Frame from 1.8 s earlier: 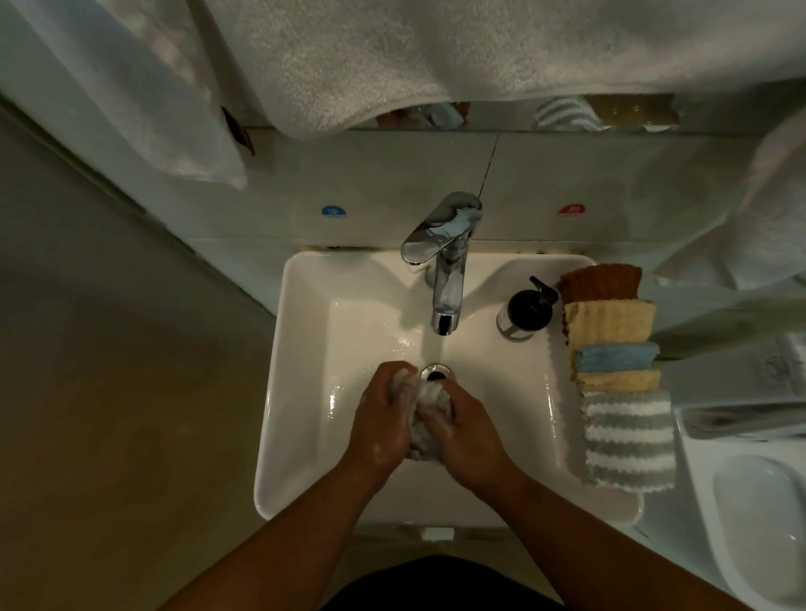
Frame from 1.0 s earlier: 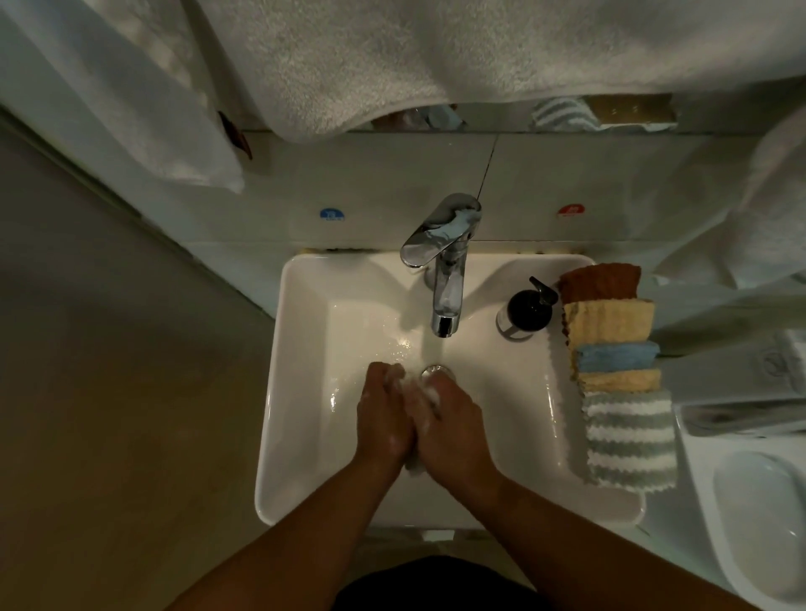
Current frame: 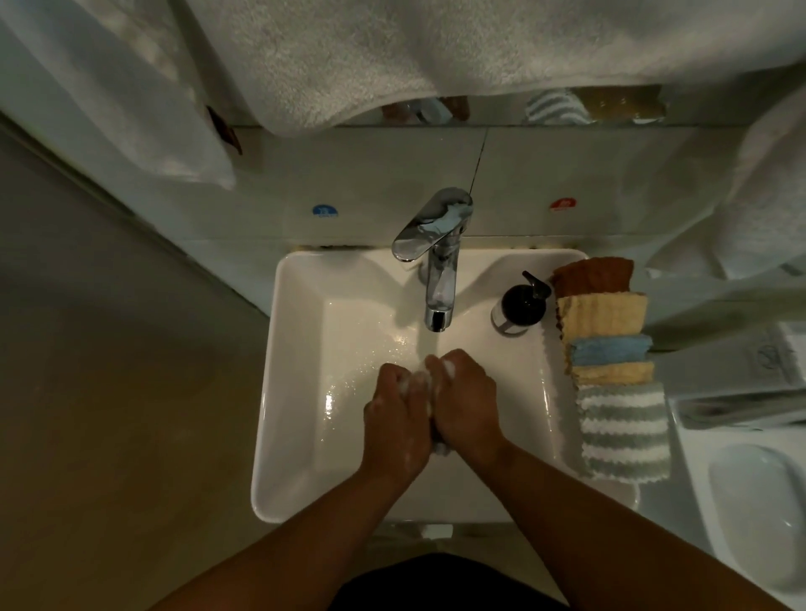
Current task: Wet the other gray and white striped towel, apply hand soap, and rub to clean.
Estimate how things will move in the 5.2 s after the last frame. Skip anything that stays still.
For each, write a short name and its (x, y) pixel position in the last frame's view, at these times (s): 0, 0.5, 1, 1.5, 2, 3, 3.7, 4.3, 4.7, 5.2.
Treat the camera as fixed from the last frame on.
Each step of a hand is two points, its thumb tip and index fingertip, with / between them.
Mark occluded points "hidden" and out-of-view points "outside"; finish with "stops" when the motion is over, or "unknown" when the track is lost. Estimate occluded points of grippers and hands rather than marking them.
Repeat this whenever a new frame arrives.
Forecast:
gray and white striped towel: (426, 397) (423, 413) (408, 388) (423, 380) (428, 395) (414, 403) (428, 397) (414, 412) (420, 413) (411, 395)
left hand: (413, 372)/(414, 385) (406, 358)/(404, 372) (393, 360)/(392, 367) (411, 365)/(410, 378) (435, 403)/(418, 367) (397, 361)/(397, 371) (433, 377)/(430, 383) (398, 364)/(401, 362) (406, 369)/(406, 372) (397, 361)/(398, 367)
right hand: (433, 355)/(436, 375) (427, 370)/(427, 379) (412, 373)/(413, 383) (413, 363)/(421, 380) (450, 373)/(436, 372) (416, 379)/(413, 393) (442, 356)/(433, 370) (422, 381)/(416, 390) (422, 374)/(418, 392) (412, 375)/(411, 386)

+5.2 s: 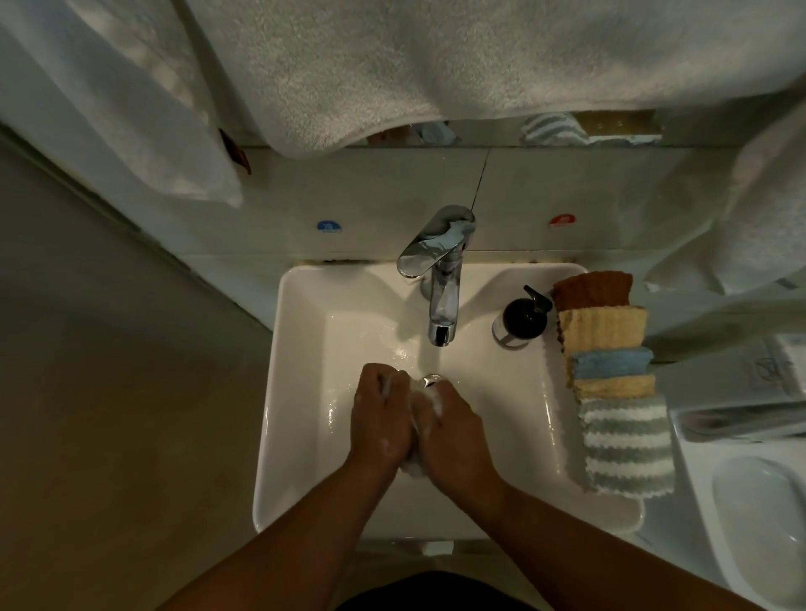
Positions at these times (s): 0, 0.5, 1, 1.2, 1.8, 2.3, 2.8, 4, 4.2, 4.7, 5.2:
gray and white striped towel: (414, 409) (418, 394) (432, 437) (433, 437) (418, 389) (431, 406) (428, 414) (434, 414) (411, 405) (411, 394) (425, 389)
left hand: (400, 375)/(400, 381) (399, 382)/(403, 390) (418, 389)/(427, 406) (422, 378)/(422, 384) (402, 378)/(413, 381) (414, 387)/(421, 389) (418, 378)/(417, 379) (423, 386)/(423, 363) (398, 376)/(397, 349) (398, 377)/(404, 355) (417, 389)/(424, 367)
right hand: (415, 389)/(413, 400) (417, 389)/(417, 393) (420, 373)/(424, 390) (434, 383)/(430, 401) (412, 385)/(418, 388) (423, 370)/(430, 384) (430, 356)/(431, 377) (437, 357)/(435, 374) (416, 397)/(417, 402) (420, 383)/(417, 390) (435, 371)/(431, 382)

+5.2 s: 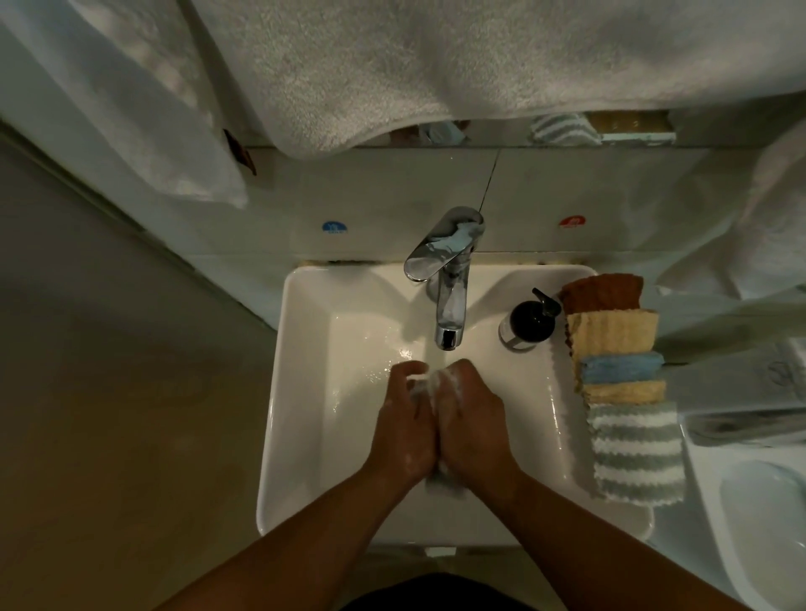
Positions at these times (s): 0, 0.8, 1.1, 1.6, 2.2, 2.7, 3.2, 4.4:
gray and white striped towel: (431, 393) (428, 395) (434, 408) (437, 400) (438, 405) (434, 410) (429, 418) (372, 311)
left hand: (422, 393)/(430, 371) (414, 377)/(416, 358) (431, 384)/(421, 358) (430, 388)/(430, 380) (433, 383)/(438, 396) (413, 395)/(423, 386) (411, 394)/(416, 391) (360, 275)/(356, 265)
right hand: (441, 375)/(437, 387) (435, 376)/(431, 391) (450, 385)/(432, 406) (447, 375)/(435, 381) (445, 359)/(453, 387) (440, 380)/(441, 398) (437, 388)/(436, 402) (378, 259)/(373, 268)

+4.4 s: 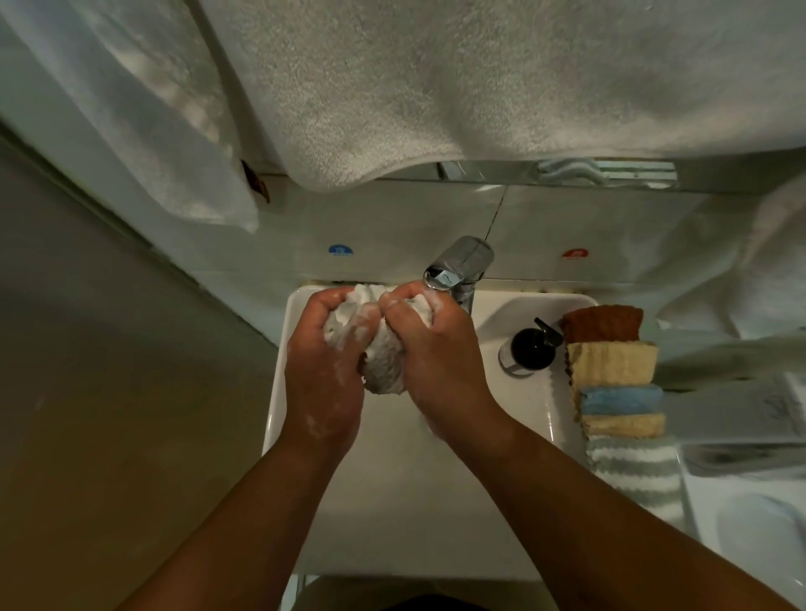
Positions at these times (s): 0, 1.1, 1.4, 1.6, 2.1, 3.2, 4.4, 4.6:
gray and white striped towel: (378, 340) (442, 434) (432, 438) (432, 436) (426, 417) (436, 435) (419, 425) (427, 435)
left hand: (368, 306)/(363, 293) (439, 402)/(444, 414) (419, 395)/(426, 415) (420, 395)/(428, 399) (408, 391)/(420, 406) (432, 407)/(430, 392) (402, 405)/(402, 395) (406, 405)/(418, 409)
right hand: (386, 289)/(381, 298) (454, 392)/(443, 408) (440, 408)/(434, 410) (435, 394)/(441, 412) (417, 399)/(421, 407) (448, 390)/(441, 396) (419, 414)/(418, 409) (438, 398)/(431, 395)

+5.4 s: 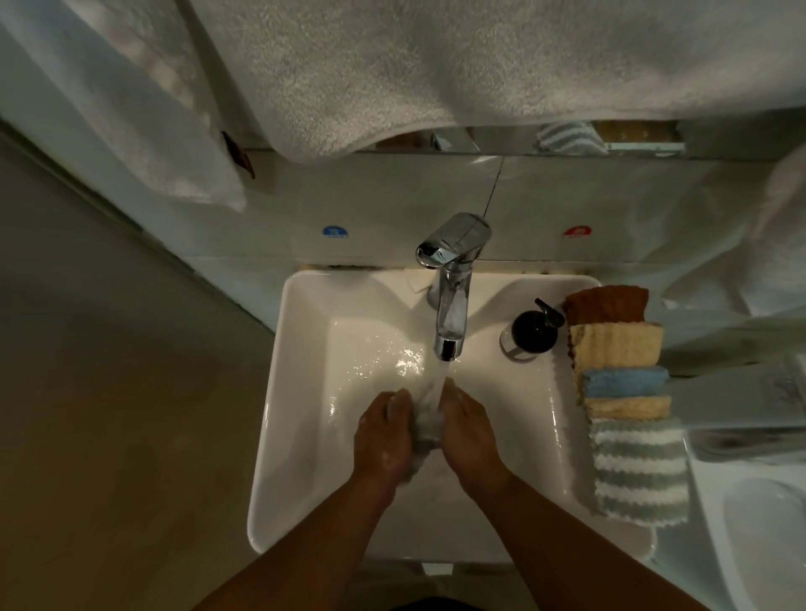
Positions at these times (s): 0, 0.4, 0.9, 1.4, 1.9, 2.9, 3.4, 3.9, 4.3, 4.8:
gray and white striped towel: (426, 426) (421, 415) (424, 402) (429, 410) (419, 398) (426, 400) (429, 401) (432, 415) stops
left hand: (400, 383)/(414, 403) (414, 395)/(424, 388) (421, 390)/(429, 387) (417, 373)/(441, 400) (413, 387)/(426, 391) (416, 376)/(431, 397) (425, 392)/(420, 371) (414, 378)/(424, 382) (394, 379)/(413, 388) (410, 377)/(425, 395)
right hand: (439, 384)/(422, 399) (415, 382)/(409, 387) (422, 393)/(422, 384) (419, 381)/(413, 411) (423, 383)/(419, 398) (426, 378)/(425, 396) (435, 384)/(430, 375) (438, 381)/(428, 383) (423, 408)/(420, 386) (428, 385)/(423, 386)

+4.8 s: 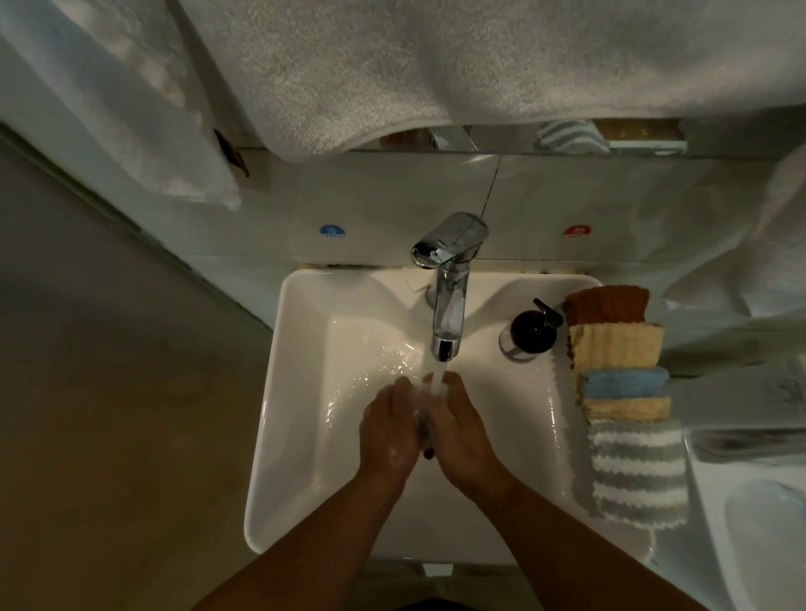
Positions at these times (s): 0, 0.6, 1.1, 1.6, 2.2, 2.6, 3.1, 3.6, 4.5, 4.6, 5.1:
gray and white striped towel: (424, 416) (426, 402) (428, 402) (424, 409) (434, 406) (427, 404) (424, 399) (421, 412) (433, 412) (433, 409) (431, 406)
left hand: (407, 377)/(423, 395) (424, 384)/(427, 401) (418, 387)/(426, 403) (408, 377)/(432, 386) (417, 382)/(426, 375) (434, 391)/(426, 399) (423, 386)/(423, 369) (416, 379)/(427, 371) (440, 398)/(435, 399) (422, 377)/(430, 399) (440, 402)/(429, 399)
right hand: (426, 385)/(420, 386) (415, 389)/(413, 401) (415, 388)/(417, 393) (446, 373)/(432, 389) (436, 397)/(442, 359) (412, 399)/(415, 397) (421, 393)/(424, 374) (426, 375)/(424, 376) (437, 368)/(419, 405) (440, 368)/(415, 402) (419, 391)/(429, 400)

